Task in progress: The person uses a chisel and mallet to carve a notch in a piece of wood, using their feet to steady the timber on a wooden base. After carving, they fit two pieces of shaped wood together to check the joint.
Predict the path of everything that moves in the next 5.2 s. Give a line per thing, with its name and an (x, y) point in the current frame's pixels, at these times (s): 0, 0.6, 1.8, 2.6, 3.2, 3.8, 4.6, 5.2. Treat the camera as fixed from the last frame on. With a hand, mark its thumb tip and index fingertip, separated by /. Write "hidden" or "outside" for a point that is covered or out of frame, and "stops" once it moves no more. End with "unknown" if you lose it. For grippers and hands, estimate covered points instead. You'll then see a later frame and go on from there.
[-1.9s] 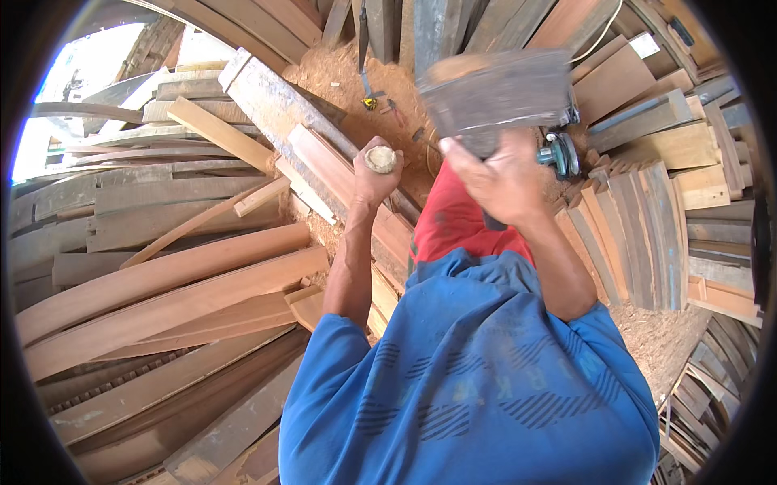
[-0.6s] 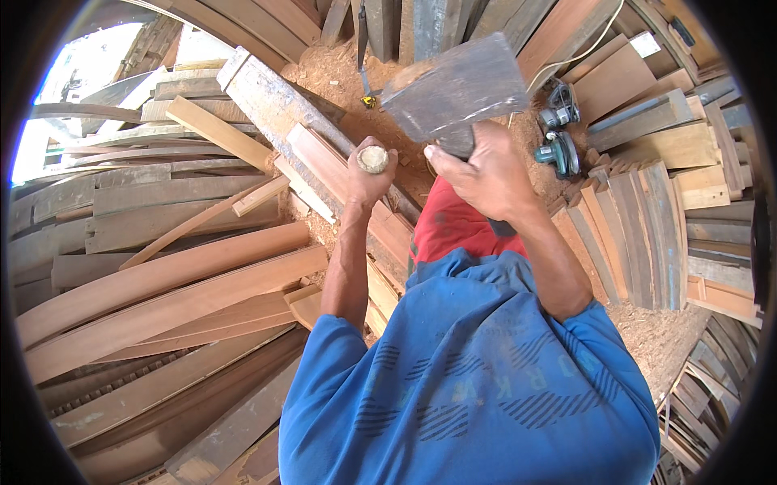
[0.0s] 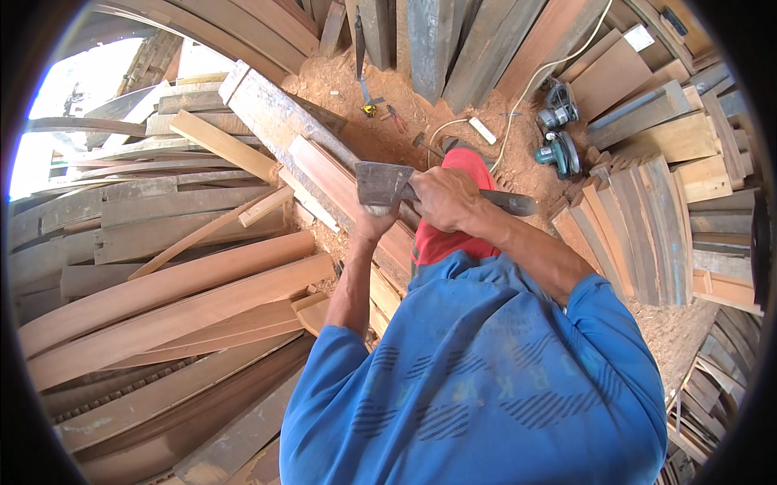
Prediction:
dark block-headed mallet: (391, 186) (425, 163) (416, 123) (491, 141) (494, 136) (508, 108) (526, 156) (487, 179)
chisel with pale mushroomed handle end: (378, 210) (342, 174) (369, 173) (473, 213) (480, 190) (490, 155) (493, 209) (458, 242)
grooved reddish wooden plank: (345, 198) (345, 198) (345, 198) (345, 198) (348, 199) (350, 210) (357, 193) (364, 180)
left hand: (400, 194)/(393, 179) (357, 156)/(351, 160) (387, 163)/(380, 160) (493, 195)/(477, 189) (403, 231)/(355, 244) (386, 245)/(367, 242) (359, 221)/(339, 210) (359, 207)/(349, 184)
right hand: (411, 198)/(421, 189) (416, 204)/(414, 185) (407, 165)/(414, 156) (471, 174)/(465, 172) (475, 171)/(476, 166) (484, 137)/(488, 133) (496, 185)/(500, 180) (456, 222)/(463, 215)

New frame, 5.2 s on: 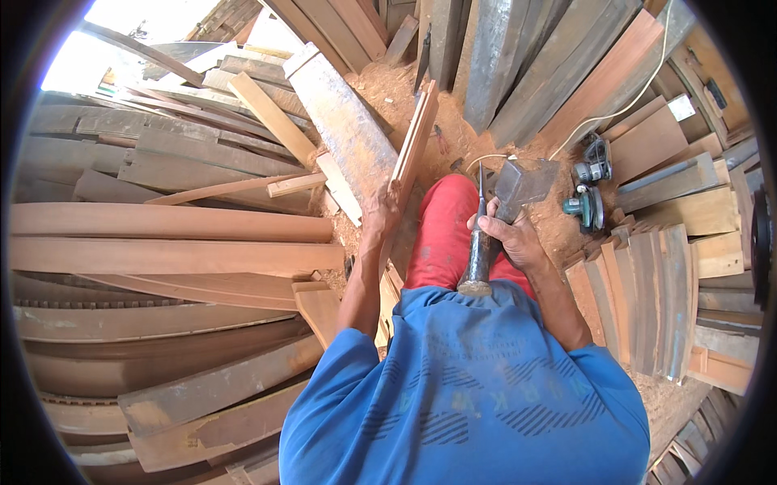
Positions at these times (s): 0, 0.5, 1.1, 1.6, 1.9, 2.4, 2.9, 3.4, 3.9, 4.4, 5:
dark block-headed mallet: (520, 189) (484, 178) (480, 180) (476, 176) (474, 173) (468, 167) (458, 98) (437, 65) (427, 65) (410, 73) (404, 71)
chisel with pale mushroomed handle end: (480, 242) (457, 238) (455, 245) (453, 240) (452, 240) (451, 237) (366, 115) (376, 119) (377, 121) (378, 130) (373, 130)
grooved reddish wooden plank: (402, 176) (414, 182) (395, 179) (393, 184) (399, 183) (364, 197) stops
left hand: (389, 201)/(386, 177) (428, 212)/(409, 187) (396, 200)/(391, 173) (397, 201)/(390, 178) (407, 208)/(405, 183) (451, 234)/(444, 194) (389, 112)/(374, 108) (394, 110)/(383, 112) (394, 113)/(384, 116) (395, 122)/(383, 124) (389, 120)/(379, 124)
right hand: (482, 222)/(490, 218) (454, 216)/(465, 214) (450, 221)/(460, 214) (449, 217)/(457, 210) (447, 216)/(456, 211) (449, 206)/(453, 206) (429, 137)/(430, 136) (415, 89)/(421, 63) (406, 93)/(413, 74) (389, 111)/(388, 93) (385, 114)/(386, 97)

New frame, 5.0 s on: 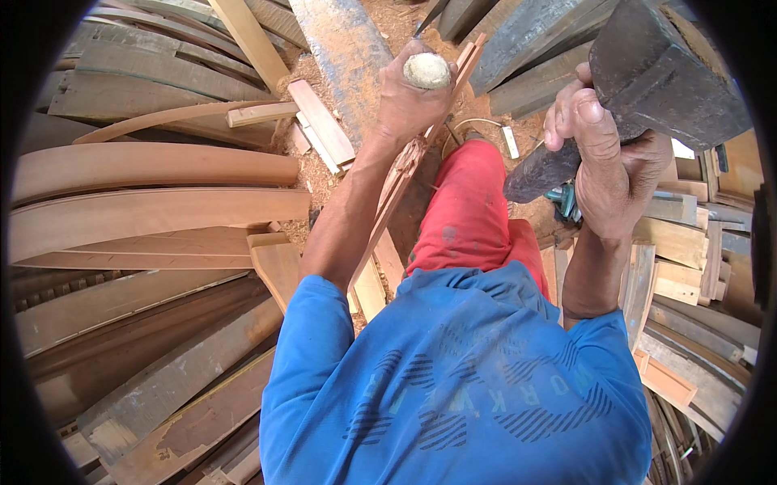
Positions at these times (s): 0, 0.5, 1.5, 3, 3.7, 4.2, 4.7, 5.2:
dark block-headed mallet: (653, 85) (623, 74) (560, 57) (622, 22) (568, 151) (628, 238) (649, 250) (628, 197)
chisel with pale mushroomed handle end: (426, 72) (426, 75) (429, 86) (418, 79) (537, 197) (576, 271) (603, 292) (589, 242)
grooved reddish wooden plank: (406, 164) (406, 164) (406, 164) (406, 164) (406, 164) (406, 164) (403, 135) (400, 125)
left hand: (454, 66)/(437, 66) (455, 69)/(437, 69) (458, 82)/(440, 76) (432, 80)/(421, 71) (538, 229)/(551, 197) (446, 263)/(439, 261) (365, 207)/(350, 195) (367, 251)/(354, 234)
right hand: (588, 104)/(575, 72) (564, 92)/(554, 64) (493, 91)/(513, 95) (559, 14)/(561, 22) (547, 183)/(541, 171) (602, 254)/(601, 240) (628, 266)/(621, 258) (609, 210)/(601, 204)

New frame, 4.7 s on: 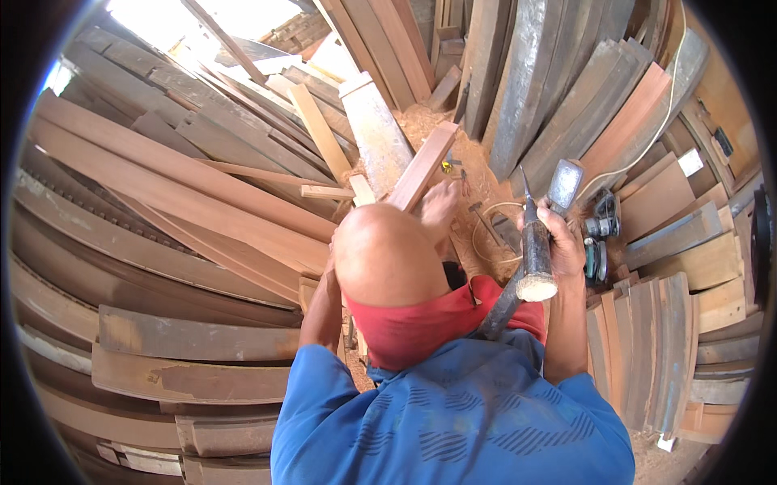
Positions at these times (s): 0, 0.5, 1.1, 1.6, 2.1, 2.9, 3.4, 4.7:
dark block-headed mallet: (562, 190) (547, 172) (491, 140) (466, 117) (492, 63) (486, 63) (417, 105) (449, 105)
chisel with pale mushroomed handle end: (534, 245) (523, 219) (476, 185) (396, 131) (413, 132) (409, 136) (402, 140) (397, 141)
left hand: (381, 244)/(373, 237) (385, 288)/(378, 276) (417, 202)/(409, 152) (415, 126)/(414, 129) (427, 129)/(411, 124) (425, 136)/(413, 133) (423, 135)/(418, 136) (413, 135)/(400, 132)
right hand: (543, 210)/(540, 209) (530, 187)/(528, 188) (477, 149)/(477, 154) (456, 123)/(460, 137) (483, 64)/(479, 75) (479, 65)/(474, 76) (426, 113)/(441, 106) (398, 74)/(402, 63)

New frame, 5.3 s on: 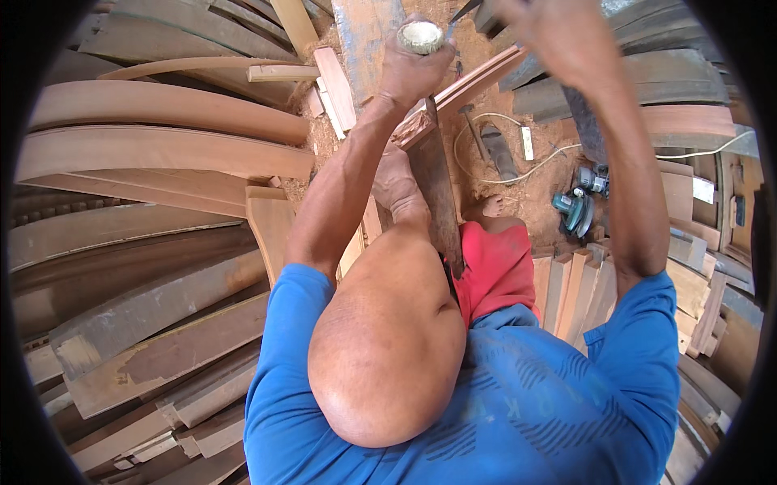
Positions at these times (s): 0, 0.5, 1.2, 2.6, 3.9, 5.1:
dark block-headed mallet: (498, 17) (460, 17) (595, 44) (515, 71) (674, 79) (665, 65)
chisel with pale mushroomed handle end: (420, 40) (412, 45) (424, 26) (449, 67) (427, 34) (433, 34)
left hand: (454, 43)/(444, 42) (452, 48)/(446, 38) (451, 26)/(431, 16) (483, 93)/(486, 61) (455, 35)/(439, 24) (463, 41)/(456, 29)
right hand: (489, 10)/(515, 5) (497, 40)/(518, 32) (549, 23)/(554, 12) (520, 108)/(535, 102) (630, 71)/(630, 58) (616, 62)/(616, 48)

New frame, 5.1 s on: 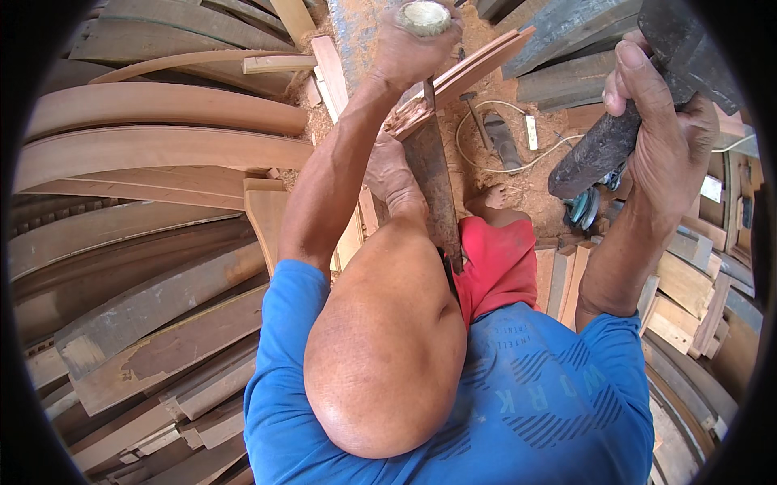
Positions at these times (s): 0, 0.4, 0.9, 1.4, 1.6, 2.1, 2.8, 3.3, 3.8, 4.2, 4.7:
dark block-headed mallet: (680, 61) (677, 61) (626, 20) (588, 3) (594, 2) (585, 6) (444, 13) (434, 6) (607, 4) (638, 25) (605, 29)
chisel with pale mushroomed handle end: (424, 22) (442, 29) (418, 20) (411, 27) (411, 24) (414, 27) (390, 34) (402, 28) (427, 19) (434, 25) (445, 52)
left hand: (456, 28)/(448, 17) (472, 40)/(466, 30) (444, 28)/(436, 13) (433, 27)/(425, 14) (443, 28)/(434, 14) (436, 30)/(428, 16) (416, 37)/(405, 30) (438, 26)/(414, 8) (460, 32)/(446, 9) (463, 38)/(452, 26) (475, 60)/(463, 37)
right hand: (625, 54)/(624, 38) (621, 49)/(618, 34) (537, 8)/outside outside outside outside (472, 42)/(480, 16) (456, 24)/outside outside outside (524, 37)/(538, 32)

